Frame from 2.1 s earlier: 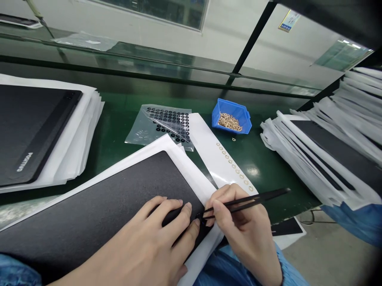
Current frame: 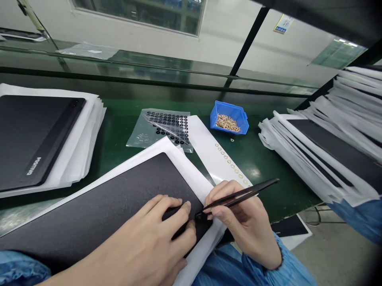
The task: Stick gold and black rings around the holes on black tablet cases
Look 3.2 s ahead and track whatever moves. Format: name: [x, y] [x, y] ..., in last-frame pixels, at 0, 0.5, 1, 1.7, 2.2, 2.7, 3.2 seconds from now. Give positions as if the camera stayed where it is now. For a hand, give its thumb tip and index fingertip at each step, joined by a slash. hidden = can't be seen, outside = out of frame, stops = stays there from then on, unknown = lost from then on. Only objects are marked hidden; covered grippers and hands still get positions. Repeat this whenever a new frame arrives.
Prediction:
black tweezers: [239, 197] [204, 118] [150, 121] [175, 132] [185, 141] [245, 81] [261, 140]
black tablet case with white foam sheet: [110, 221] [110, 221] [110, 221] [141, 200] [142, 202] outside hidden
left hand: [192, 249]/[195, 229] [190, 236]/[183, 231] [186, 215]/[193, 210] [156, 156]/[151, 155] [156, 155]/[148, 159] outside unknown
right hand: [211, 205]/[209, 208] [180, 134]/[186, 139] [144, 129]/[148, 131] [169, 140]/[183, 144] [179, 131]/[178, 141] [219, 75]/[219, 104] [252, 126]/[242, 148]

